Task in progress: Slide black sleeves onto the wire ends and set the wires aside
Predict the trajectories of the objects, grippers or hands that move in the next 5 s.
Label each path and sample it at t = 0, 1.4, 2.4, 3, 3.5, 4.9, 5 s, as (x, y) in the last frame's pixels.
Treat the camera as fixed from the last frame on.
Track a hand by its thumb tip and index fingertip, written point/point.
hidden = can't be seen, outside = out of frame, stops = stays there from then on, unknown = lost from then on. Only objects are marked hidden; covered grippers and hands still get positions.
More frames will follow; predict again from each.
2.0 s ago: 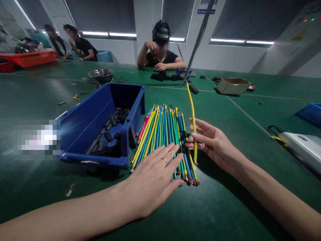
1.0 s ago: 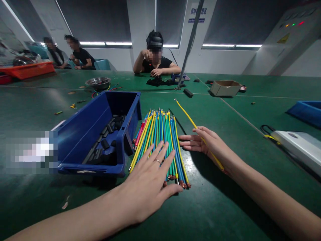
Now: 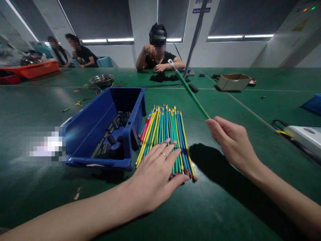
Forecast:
long yellow-green wire with ring terminal: (208, 119) (182, 155) (166, 171) (165, 184) (167, 182) (166, 172) (166, 172)
long yellow-green wire with copper end: hidden (267, 138) (267, 148) (238, 158) (193, 163) stops
short yellow-green wire: hidden hidden (250, 125) (217, 123) (187, 126) stops
handful of black sleeves: hidden hidden hidden hidden (243, 107) (241, 106) (221, 94)
left hand: (189, 177)/(181, 150) (175, 143)/(183, 155) (156, 135)/(159, 158) (174, 146)/(168, 176) (177, 147)/(170, 175) (174, 138)/(170, 164) (174, 138)/(171, 162)
right hand: (206, 122)/(216, 138) (234, 121)/(239, 114) (243, 129)/(246, 124) (210, 126)/(213, 120) (190, 122)/(193, 116) (228, 100)/(230, 98) (210, 90)/(214, 90)

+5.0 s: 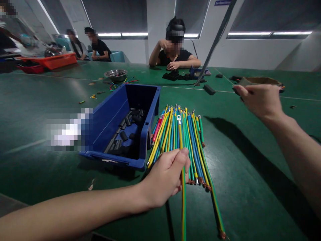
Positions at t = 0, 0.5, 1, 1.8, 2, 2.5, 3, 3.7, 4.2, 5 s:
long yellow-green wire with ring terminal: (183, 179) (183, 187) (206, 183) (254, 140) (251, 152) (256, 161) (264, 169) (260, 165) (255, 164) (259, 167)
handful of black sleeves: (253, 100) (128, 117) hidden hidden hidden hidden hidden hidden hidden hidden
left hand: (195, 145)/(187, 170) (194, 143)/(186, 169) (190, 140)/(190, 161) (208, 219)/(194, 151) (204, 209)/(192, 157) (211, 210)/(202, 160) (206, 199)/(199, 160) (208, 200)/(187, 149) (205, 198)/(193, 154) (203, 193)/(187, 151)
right hand: (232, 94)/(237, 94) (108, 94)/(129, 102) (200, 121)/(192, 122) (229, 132)/(225, 134) (219, 134)/(219, 137) (216, 135)/(216, 137) (209, 140)/(210, 144) (209, 139)/(210, 143) (208, 141)/(209, 145) (212, 137)/(211, 140)

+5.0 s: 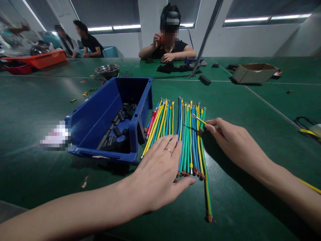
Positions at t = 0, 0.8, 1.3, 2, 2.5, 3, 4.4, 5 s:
long yellow-green wire with copper end: (204, 161) (212, 161) (211, 162) (211, 162) (211, 162) (211, 162) (194, 132) (195, 132)
left hand: (198, 182)/(182, 142) (193, 184)/(188, 155) (185, 176)/(185, 168) (196, 183)/(204, 163) outside/(219, 171) (232, 223)/(207, 176) (207, 179)/(201, 155) (190, 168)/(177, 140)
right hand: (206, 127)/(206, 130) (206, 128)/(204, 129) (203, 130)/(202, 131) (203, 128)/(203, 131) (203, 128)/(203, 132) (199, 131)/(198, 134) stops

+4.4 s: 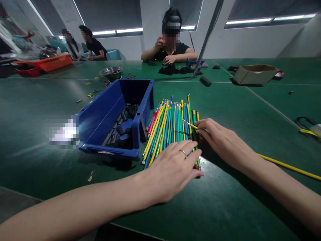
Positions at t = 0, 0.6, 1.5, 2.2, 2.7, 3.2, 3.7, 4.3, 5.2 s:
long yellow-green wire with ring terminal: (251, 152) (252, 152) (255, 145) (243, 147) (257, 145) (249, 139) (246, 140) (244, 140) (245, 144)
black sleeve: hidden hidden hidden hidden (156, 106) (181, 145) stops
left hand: (205, 174)/(200, 152) (189, 164)/(177, 138) (134, 121)/(135, 123) (133, 119)/(134, 119) (148, 120)/(155, 112) (181, 147)/(182, 157) (180, 145)/(186, 151) (176, 144)/(185, 147) (179, 145)/(182, 147)
right hand: (198, 131)/(196, 131) (199, 131)/(197, 132) (209, 123)/(209, 124) (202, 129)/(199, 129) (212, 121)/(212, 122) (211, 138)/(214, 139) (215, 139)/(216, 141) (210, 138)/(212, 141) (208, 144)/(206, 146)

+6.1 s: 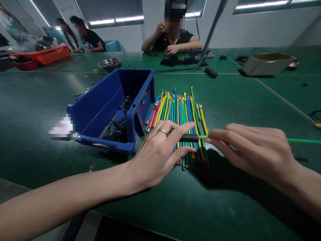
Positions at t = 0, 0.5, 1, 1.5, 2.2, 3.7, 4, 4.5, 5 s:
long yellow-green wire with ring terminal: (251, 139) (245, 138) (243, 137) (243, 138) (243, 137) (246, 133) (246, 134) (244, 135) (246, 136)
black sleeve: (187, 138) (193, 130) (196, 135) (200, 136) (196, 134) (195, 129) (195, 130) (195, 129) (196, 133)
left hand: (193, 147)/(193, 129) (175, 133)/(179, 128) (180, 135)/(184, 131) (181, 132)/(183, 133) (178, 129)/(177, 142) (177, 126)/(174, 143) (174, 128)/(176, 140) (174, 127)/(177, 138) (177, 130)/(177, 142)
right hand: (211, 138)/(212, 139) (213, 133)/(215, 134) (215, 135)/(211, 134) (211, 137)/(209, 134) (213, 134)/(210, 132) (217, 133)/(211, 132) (217, 135)/(209, 131) (212, 133)/(199, 127) (211, 137)/(216, 145)

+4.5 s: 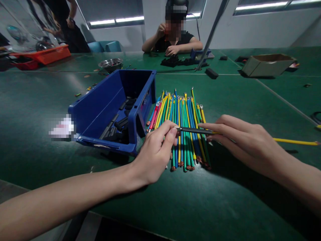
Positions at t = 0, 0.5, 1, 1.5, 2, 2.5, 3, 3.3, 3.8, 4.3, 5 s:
long yellow-green wire with ring terminal: (247, 137) (249, 138) (248, 138) (248, 138) (253, 134) (253, 134) (252, 134) (252, 134) (252, 135) (250, 136) (249, 139)
right hand: (213, 135)/(201, 128) (213, 139)/(218, 146) (210, 145)/(217, 147) (216, 139)/(208, 139) (220, 135)/(214, 133) (220, 135)/(214, 131) (219, 133)/(221, 132) (217, 133)/(222, 132) (220, 135)/(219, 133) (218, 138)/(214, 133) (219, 139)/(213, 137)

